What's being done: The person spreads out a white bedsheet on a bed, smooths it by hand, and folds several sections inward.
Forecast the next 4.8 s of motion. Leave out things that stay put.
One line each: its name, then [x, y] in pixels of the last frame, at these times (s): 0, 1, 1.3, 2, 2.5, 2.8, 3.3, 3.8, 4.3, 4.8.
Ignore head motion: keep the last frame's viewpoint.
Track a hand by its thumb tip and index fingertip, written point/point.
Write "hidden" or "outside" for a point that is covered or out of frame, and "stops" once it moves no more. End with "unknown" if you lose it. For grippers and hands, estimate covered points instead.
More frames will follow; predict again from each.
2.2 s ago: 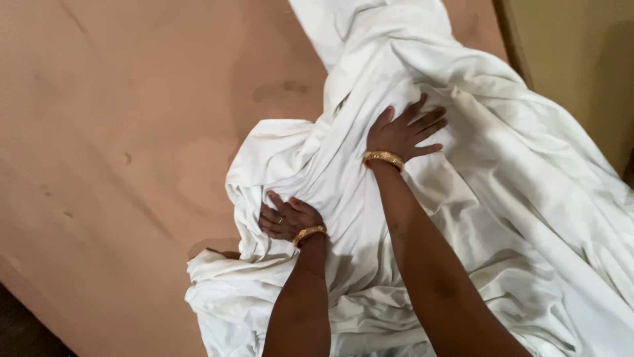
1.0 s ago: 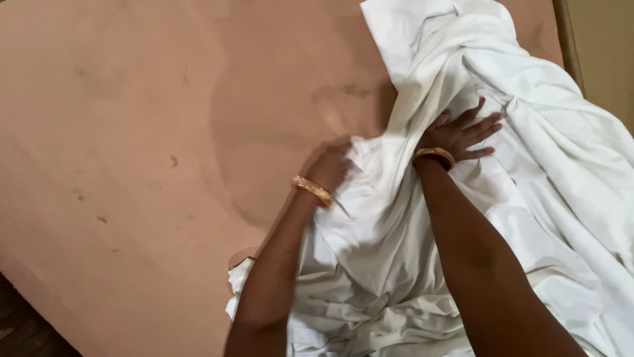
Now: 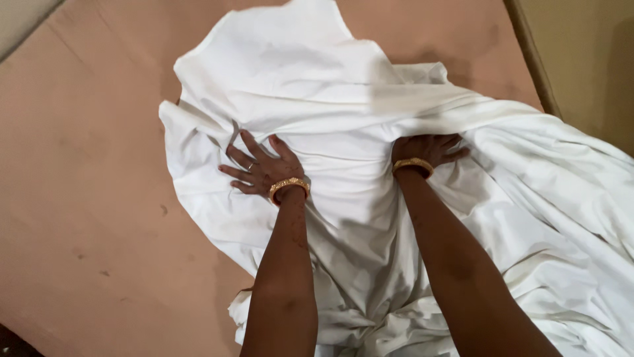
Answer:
white bedsheet: [381, 183] [400, 151] [414, 148] [421, 116] [408, 114] [362, 127] [380, 105] [410, 114] [411, 172] [406, 178]
left hand: [272, 137]/[241, 131] [271, 140]/[242, 139] [272, 144]/[242, 142] [272, 143]/[243, 140] [271, 142]/[241, 140] [270, 142]/[240, 141] [272, 142]/[241, 140] [273, 141]/[241, 138] [287, 170]/[262, 154] [194, 188]/[192, 188]
right hand: [407, 133]/[444, 122] [399, 63]/[412, 55] [493, 64]/[486, 67] outside outside [276, 17]/outside [359, 147]/[385, 115] [361, 128]/[384, 101] stops

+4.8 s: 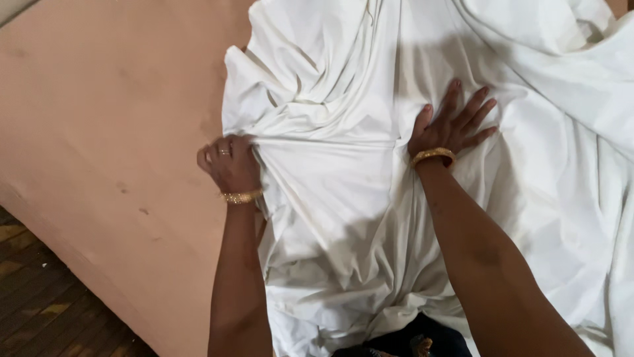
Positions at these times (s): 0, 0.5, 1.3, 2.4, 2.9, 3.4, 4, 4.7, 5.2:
white bedsheet: [466, 169] [470, 177] [407, 189] [426, 192] [419, 200] [414, 193] [414, 200] [406, 205] [407, 212]
left hand: [247, 145]/[246, 145] [269, 150]/[247, 136] [267, 148]/[247, 133] [266, 148]/[246, 132] [231, 133]/[221, 127] [255, 228]/[230, 227] [329, 210]/[298, 199] [333, 220]/[310, 208] [333, 220]/[310, 208]
right hand: [427, 110]/[459, 82] [425, 111]/[456, 85] [428, 105]/[461, 80] [477, 176]/[503, 167] [476, 172]/[502, 163] stops

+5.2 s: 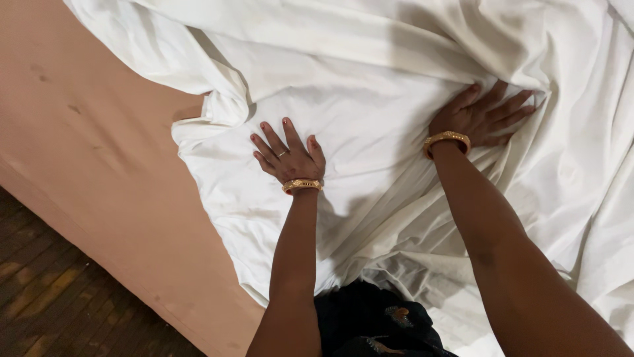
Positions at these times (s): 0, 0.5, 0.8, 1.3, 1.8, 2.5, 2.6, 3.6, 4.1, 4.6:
white bedsheet: [396, 129] [402, 143] [393, 156] [407, 181] [378, 193] [335, 186] [335, 186] [343, 228] [346, 225] [348, 214]
left hand: [310, 135]/[284, 117] [310, 135]/[284, 117] [308, 133]/[282, 116] [313, 132]/[286, 115] [195, 162]/[153, 149] [236, 175]/[226, 163] [236, 176]/[226, 164] [231, 172]/[224, 157] [232, 172]/[226, 156] [235, 176]/[232, 162]
right hand: [482, 82]/[513, 75] [483, 82]/[516, 74] [432, 111]/[470, 97] [357, 135]/[393, 119] [361, 134]/[398, 120] [360, 132]/[398, 118] [359, 132]/[398, 117] [235, 166]/[256, 139] [278, 188]/[291, 165] [281, 187]/[294, 166]

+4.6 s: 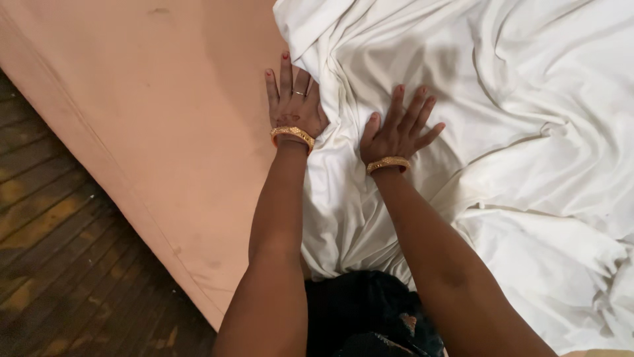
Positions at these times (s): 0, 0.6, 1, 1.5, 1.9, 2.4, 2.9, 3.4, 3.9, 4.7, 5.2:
white bedsheet: [466, 149] [462, 151] [469, 158] [444, 180] [443, 181] [440, 192] [432, 206] [397, 218] [407, 218] [421, 188] [423, 163]
left hand: [315, 98]/[312, 80] [317, 97]/[316, 83] [366, 106]/[362, 86] [242, 125]/[243, 131] [328, 123]/[301, 95] [277, 136]/[282, 129] [357, 178]/[361, 163] [216, 166]/[220, 159] [242, 187]/[208, 179] [272, 156]/[248, 137] [270, 155]/[247, 138]
right hand: [375, 116]/[402, 87] [377, 117]/[405, 87] [383, 105]/[405, 84] [382, 120]/[407, 91] [393, 106]/[408, 87] [376, 107]/[409, 86] [380, 107]/[408, 90] [391, 133]/[409, 101] [355, 158]/[383, 129] [358, 156]/[382, 131] [406, 178]/[434, 162]

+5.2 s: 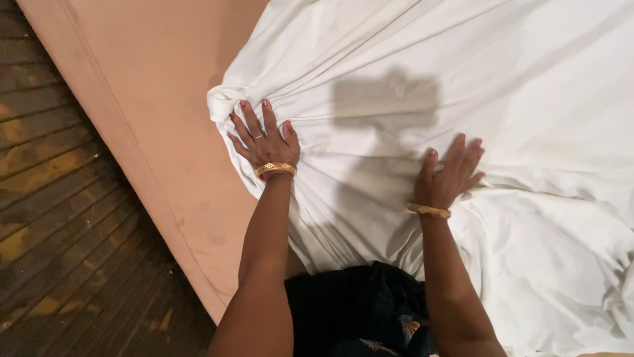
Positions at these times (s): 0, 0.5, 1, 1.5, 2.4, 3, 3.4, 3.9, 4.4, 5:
white bedsheet: [446, 129] [435, 113] [428, 114] [427, 128] [391, 184] [385, 185] [381, 188] [382, 199] [398, 214] [398, 226]
left hand: [286, 122]/[265, 100] [288, 122]/[267, 102] [289, 124]/[268, 104] [287, 121]/[266, 100] [266, 177]/[241, 162] stops
right hand: [426, 148]/[456, 131] [426, 128]/[447, 105] [424, 130]/[446, 106] [424, 129]/[448, 103] [430, 129]/[450, 102] [427, 135]/[449, 105] [428, 134]/[450, 102] [420, 131]/[445, 110] [369, 157]/[392, 134] [359, 198]/[380, 176]

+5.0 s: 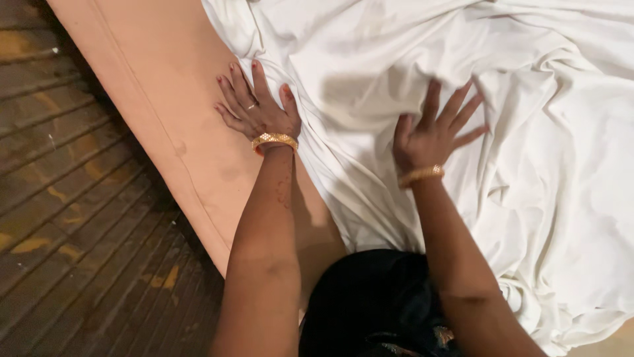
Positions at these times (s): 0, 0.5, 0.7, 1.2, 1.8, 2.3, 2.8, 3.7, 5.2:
white bedsheet: [466, 144] [471, 138] [475, 131] [458, 135] [457, 139] [458, 152] [454, 154] [472, 145] [442, 188]
left hand: [283, 86]/[254, 62] [282, 86]/[252, 61] [287, 94]/[256, 79] [231, 156]/[212, 167] [336, 150]/[318, 136] [334, 147]/[317, 132] [331, 147]/[314, 133] [327, 146]/[309, 131] [320, 200]/[302, 187]
right hand: [407, 117]/[437, 83] [416, 83]/[450, 51] [416, 83]/[453, 48] [416, 82]/[450, 51] [417, 81]/[451, 51] [414, 76]/[451, 40] [484, 145]/[510, 117] [541, 134]/[582, 124] [546, 131]/[588, 120]

